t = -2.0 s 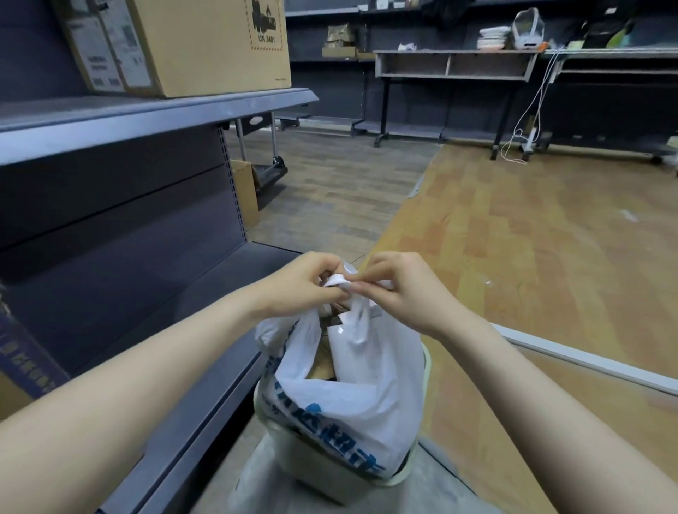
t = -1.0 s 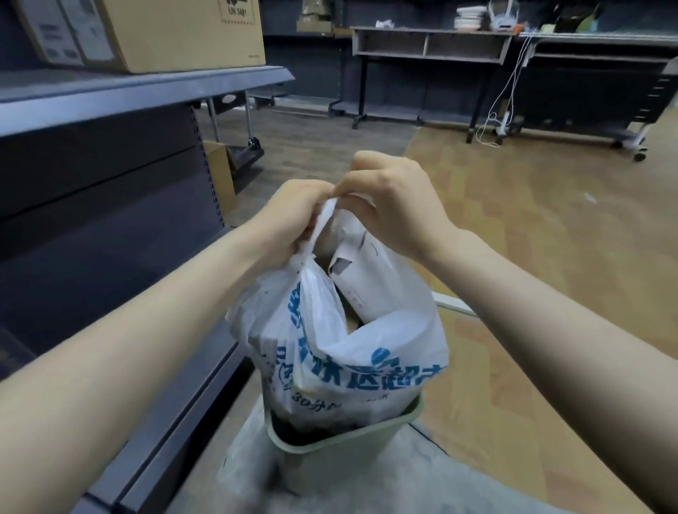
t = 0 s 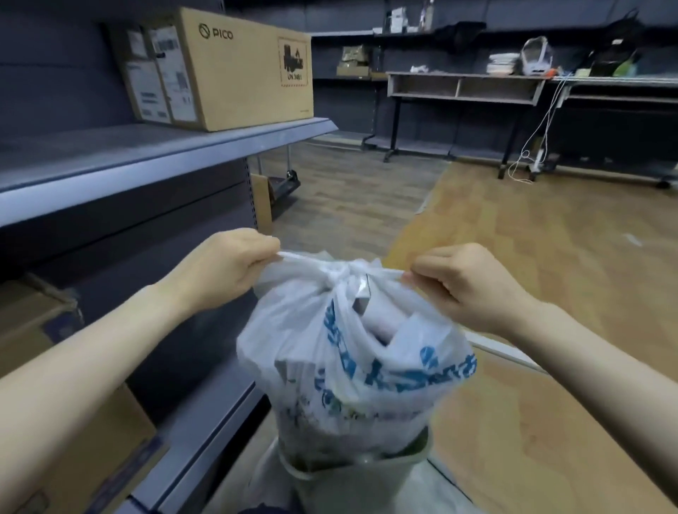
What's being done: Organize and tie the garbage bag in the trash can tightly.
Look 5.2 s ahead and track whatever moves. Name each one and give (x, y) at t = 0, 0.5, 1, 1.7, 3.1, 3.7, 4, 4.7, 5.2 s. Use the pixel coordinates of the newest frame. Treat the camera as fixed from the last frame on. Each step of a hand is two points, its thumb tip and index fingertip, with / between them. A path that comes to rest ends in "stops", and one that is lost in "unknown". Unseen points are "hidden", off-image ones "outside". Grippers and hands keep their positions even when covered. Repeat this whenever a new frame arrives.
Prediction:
filled white garbage bag with blue print: (352, 355) (337, 387) (334, 390) (350, 393) (343, 395) (330, 406) stops
left hand: (274, 256)/(264, 268) (284, 306)/(266, 321) (330, 346)/(298, 332) (327, 255)/(314, 299) (332, 290)/(344, 265) (329, 309)/(340, 278) (334, 307)/(322, 266) (318, 311)/(321, 273) (319, 300)/(319, 274)
right hand: (408, 272)/(440, 288) (364, 397)/(406, 367) (345, 380)/(381, 392) (373, 310)/(424, 327) (349, 303)/(333, 312) (328, 294)/(330, 326) (338, 298)/(334, 317) (321, 307)/(309, 319) (322, 311)/(329, 304)

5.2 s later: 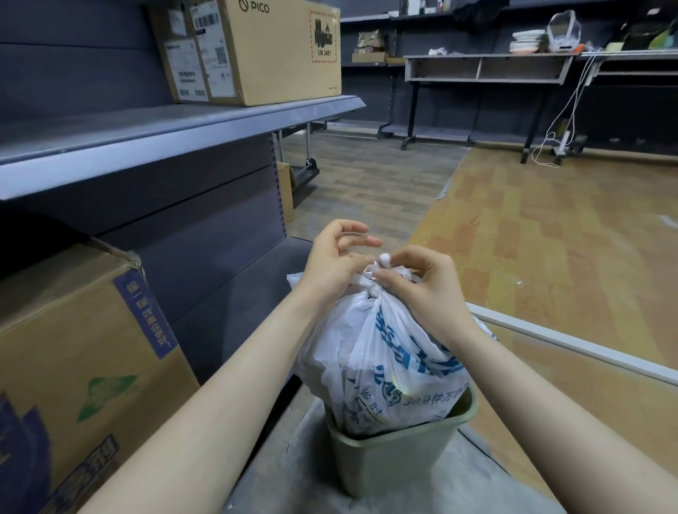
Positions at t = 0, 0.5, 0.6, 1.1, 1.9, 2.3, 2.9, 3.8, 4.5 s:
filled white garbage bag with blue print: (379, 358) (382, 356) (384, 356) (378, 356) (378, 355) (384, 359) (388, 349) (377, 347) (410, 235)
left hand: (366, 262)/(367, 235) (369, 257)/(371, 230) (374, 260)/(386, 236) (379, 269)/(395, 266) (351, 264)/(354, 275) (354, 269)/(358, 279) (339, 262)/(346, 264) (330, 268)/(349, 265) (353, 157)/(352, 164)
right hand: (372, 270)/(378, 263) (371, 273)/(372, 268) (378, 268)/(382, 266) (392, 267)/(392, 273) (408, 283)/(421, 294) (423, 305)/(437, 310) (382, 286)/(366, 271) (369, 292)/(369, 286) (418, 197)/(411, 199)

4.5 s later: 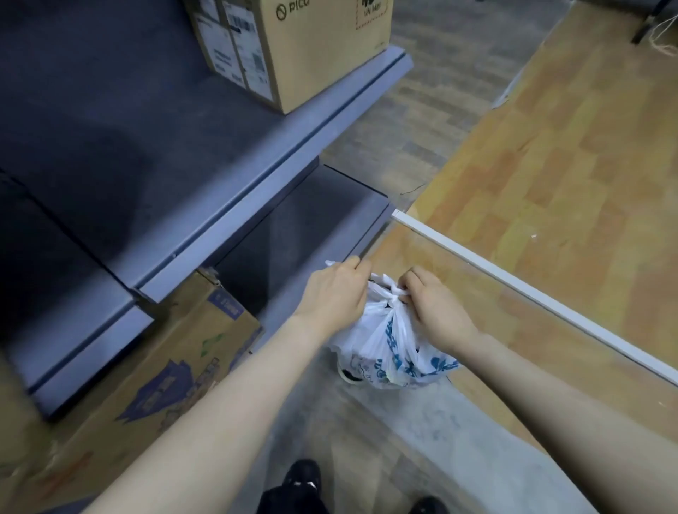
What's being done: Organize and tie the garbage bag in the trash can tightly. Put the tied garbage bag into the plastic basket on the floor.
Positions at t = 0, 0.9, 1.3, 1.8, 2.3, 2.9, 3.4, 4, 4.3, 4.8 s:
right hand: (408, 294)/(404, 289) (646, 354)/(576, 309) unknown

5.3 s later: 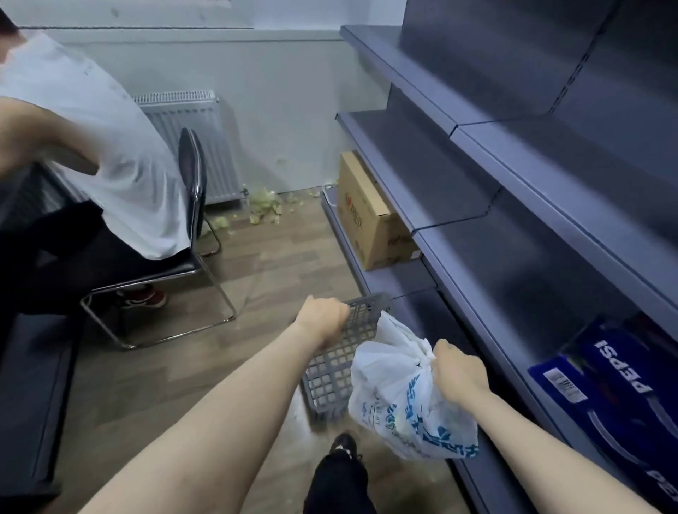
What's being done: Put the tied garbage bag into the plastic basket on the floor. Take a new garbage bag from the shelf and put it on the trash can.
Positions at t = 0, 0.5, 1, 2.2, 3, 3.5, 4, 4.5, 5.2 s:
filled white garbage bag with blue print: (408, 392) (381, 322) (362, 316) (375, 356) (370, 376) (370, 376) (370, 376) hidden hidden
left hand: (334, 319)/(338, 316) (345, 268)/(342, 268) (331, 272)/(333, 275) (348, 330)/(346, 332) (363, 333)/(364, 335) (397, 318)/(401, 321) (457, 340)/(461, 350) outside unknown
right hand: (442, 364)/(444, 360) (402, 302)/(406, 301) (384, 302)/(388, 302) (393, 358)/(396, 364) (403, 367)/(401, 367) (430, 408)/(427, 407) (490, 470)/(489, 475) outside unknown

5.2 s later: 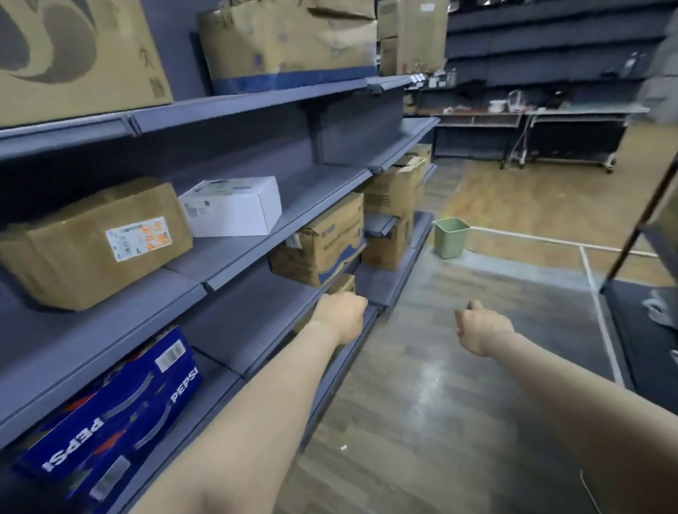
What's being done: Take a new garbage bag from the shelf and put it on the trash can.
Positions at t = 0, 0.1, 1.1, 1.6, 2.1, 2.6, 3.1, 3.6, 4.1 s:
left hand: (356, 308)/(355, 310) (369, 301)/(368, 301) (527, 261)/(525, 264) (553, 240)/(553, 243) (584, 242)/(584, 248) (613, 234)/(612, 239) (584, 224)/(582, 227) (604, 269)/(602, 272) (602, 312)/(608, 312)
right hand: (461, 326)/(462, 321) (475, 320)/(470, 312) (645, 312)/(648, 308) (667, 294)/(671, 294) outside outside (663, 261)/(663, 266) (653, 308)/(657, 313) (656, 348)/(666, 351)

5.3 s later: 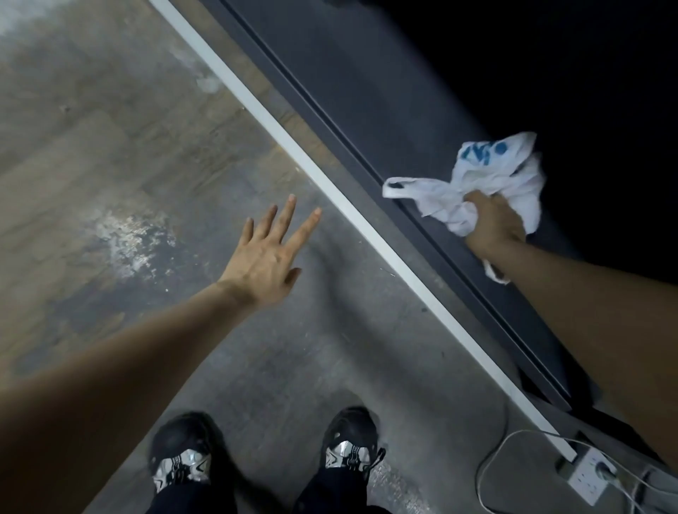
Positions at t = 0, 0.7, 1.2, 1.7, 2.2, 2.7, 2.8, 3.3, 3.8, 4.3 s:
empty white plastic bag with blue print: (487, 191) (144, 286) hidden hidden hidden hidden hidden hidden hidden hidden
left hand: (301, 264)/(315, 202) (206, 394)/(116, 146) unknown
right hand: (465, 220)/(467, 204) (267, 316)/(184, 164) unknown

